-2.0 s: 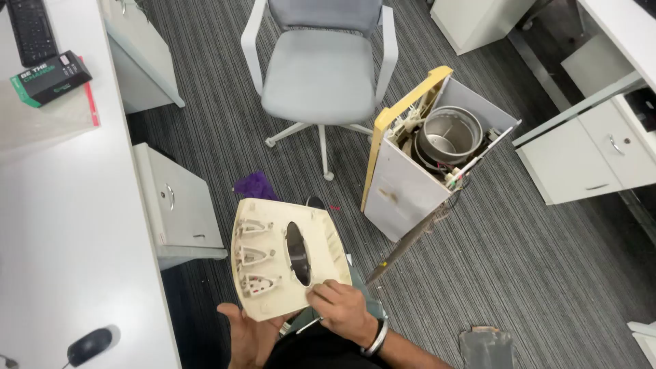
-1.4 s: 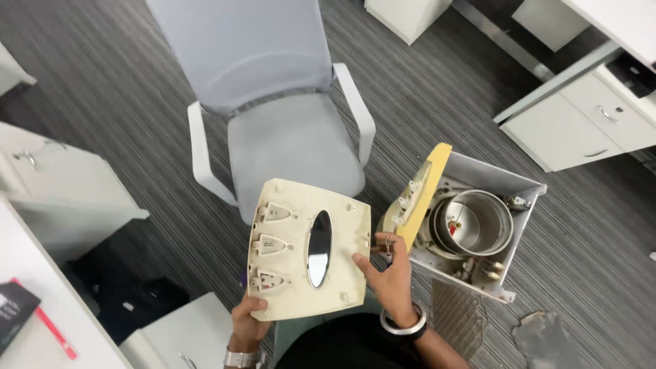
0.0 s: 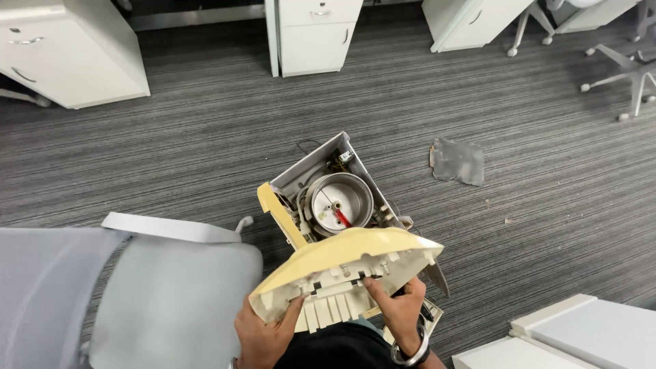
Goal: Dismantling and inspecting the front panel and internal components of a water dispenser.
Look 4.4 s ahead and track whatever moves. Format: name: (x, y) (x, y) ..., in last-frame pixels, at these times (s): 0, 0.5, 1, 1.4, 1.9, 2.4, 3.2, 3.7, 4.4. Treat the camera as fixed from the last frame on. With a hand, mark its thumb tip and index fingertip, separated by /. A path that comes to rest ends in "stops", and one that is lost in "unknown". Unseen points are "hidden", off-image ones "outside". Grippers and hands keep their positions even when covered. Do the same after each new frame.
yellow front panel with black oval window: (343, 275) (325, 274) (335, 217) (361, 229) (349, 244) (271, 256) (225, 289) (229, 263) (248, 247)
blue-handled screwdriver: hidden hidden hidden hidden hidden hidden hidden (333, 325) (359, 242)
left hand: (303, 296)/(279, 280) (260, 276)/(262, 266) unknown
right hand: (369, 282)/(378, 270) (362, 261)/(381, 251) (362, 234)/(382, 233) (379, 261)/(395, 265) (363, 273)/(376, 273) (276, 287)/(290, 281) (222, 320)/(240, 315) (323, 331)/(340, 318) (350, 225)/(372, 219)

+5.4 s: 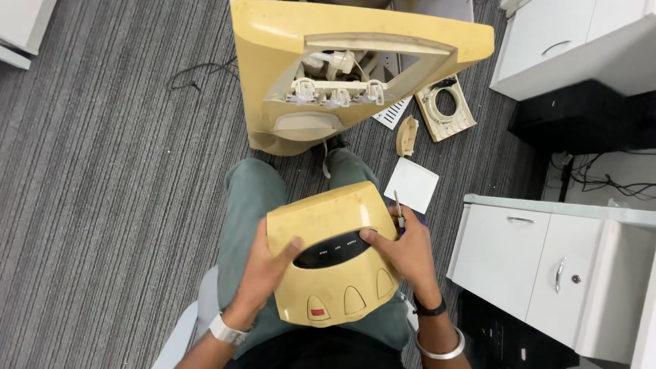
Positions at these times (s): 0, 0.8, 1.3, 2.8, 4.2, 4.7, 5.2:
yellow front panel with black oval window: (333, 254) (337, 273) (341, 275) (304, 238) (302, 244) stops
blue-handled screwdriver: (401, 217) (413, 253) hidden (407, 262) (341, 246) (330, 238) (322, 216)
left hand: (291, 234)/(288, 211) (301, 267)/(300, 239) (301, 276)/(309, 263) (299, 278)/(304, 263) (324, 268)/(320, 265) (321, 260)/(320, 260) (324, 255)/(318, 260)
right hand: (363, 234)/(385, 216) (387, 258)/(380, 250) (385, 284)/(369, 247) (358, 275)/(336, 254) (336, 258)/(340, 223) (338, 196)/(333, 210) (318, 189)/(320, 190)

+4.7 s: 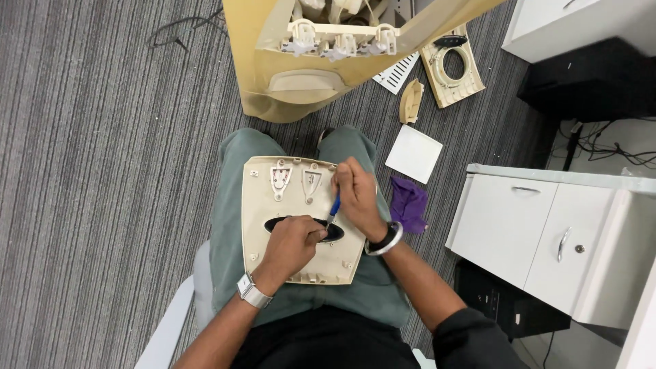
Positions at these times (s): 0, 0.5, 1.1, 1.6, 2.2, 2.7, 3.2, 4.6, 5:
blue-handled screwdriver: (333, 211) (325, 188) (340, 197) (334, 195) (331, 198) (388, 206) hidden (382, 277) (382, 278)
left hand: (323, 234)/(322, 233) (326, 229)/(321, 234) (325, 231)/(322, 230) (324, 229)/(320, 228) (323, 230)/(320, 229) (279, 216)/(236, 185) (253, 213)/(265, 207) (290, 229)/(290, 220) (290, 229)/(290, 221)
right hand: (342, 167)/(337, 182) (321, 159)/(323, 160) (348, 171)/(345, 154) (340, 163)/(340, 158) (338, 161)/(339, 159) (369, 199)/(380, 187) (356, 236)/(358, 210) (350, 230)/(348, 224) (347, 232)/(347, 225)

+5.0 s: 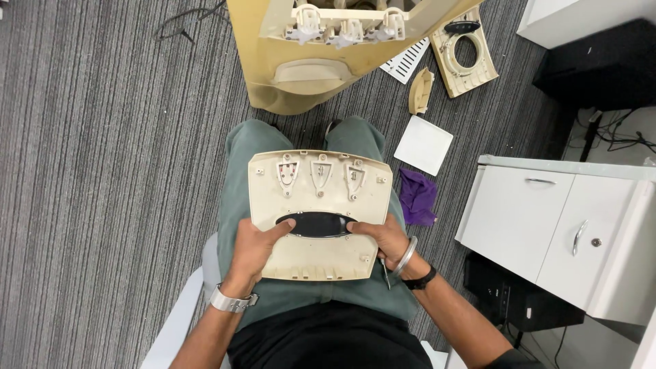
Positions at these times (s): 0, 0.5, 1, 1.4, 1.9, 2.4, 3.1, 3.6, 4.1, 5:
yellow front panel with black oval window: (319, 215) (317, 215) (318, 214) (321, 226) (318, 234) (307, 214) stops
blue-handled screwdriver: (386, 273) (384, 273) (384, 273) (387, 262) (392, 248) (396, 231) (301, 203) (302, 211) (302, 212) (336, 204)
left hand: (292, 223)/(293, 215) (292, 223)/(291, 215) (293, 224)/(291, 215) (290, 238)/(281, 227) (286, 240)/(275, 229) (282, 221)/(269, 215) (288, 217)/(276, 216) (274, 213)/(271, 220) (281, 218)/(277, 214) (289, 223)/(286, 214)
right hand: (351, 226)/(350, 219) (350, 226)/(350, 223) (350, 227)/(350, 219) (354, 244)/(359, 226) (352, 246)/(361, 229) (358, 212)/(379, 207) (293, 206)/(298, 201) (291, 210)/(292, 206) (294, 215)/(299, 210) (329, 204)/(327, 205)

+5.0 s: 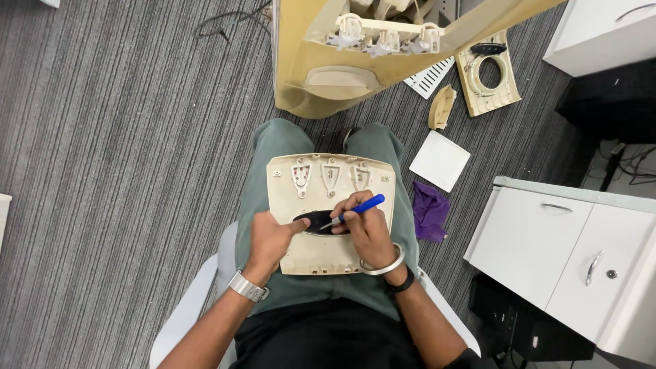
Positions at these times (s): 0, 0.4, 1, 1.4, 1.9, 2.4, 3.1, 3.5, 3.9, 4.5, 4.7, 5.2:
blue-handled screwdriver: (357, 209) (356, 210) (347, 218) (354, 209) (352, 209) (344, 207) (360, 190) (382, 201) (383, 204) (375, 200) (394, 201) (388, 221)
right hand: (350, 208)/(347, 209) (345, 213)/(348, 210) (333, 220)/(337, 220) (341, 208)/(345, 206) (334, 206)/(340, 204) (327, 206)/(332, 204) (347, 193)/(348, 193) (371, 201)/(371, 199) (370, 201)/(371, 201) (362, 197)/(365, 198) (375, 198)/(375, 201) (369, 220)/(371, 219)

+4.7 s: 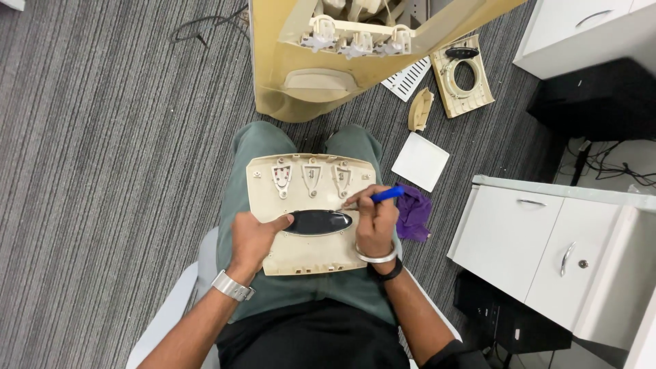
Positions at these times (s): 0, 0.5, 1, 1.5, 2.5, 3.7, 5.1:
blue-handled screwdriver: (377, 197) (372, 216) (368, 221) (359, 227) (334, 221) (334, 214) (366, 198)
right hand: (359, 194)/(359, 197) (354, 216)/(356, 215) (350, 219)/(356, 218) (342, 222)/(348, 222) (317, 223)/(322, 218) (315, 212)/(320, 210) (353, 195)/(353, 196)

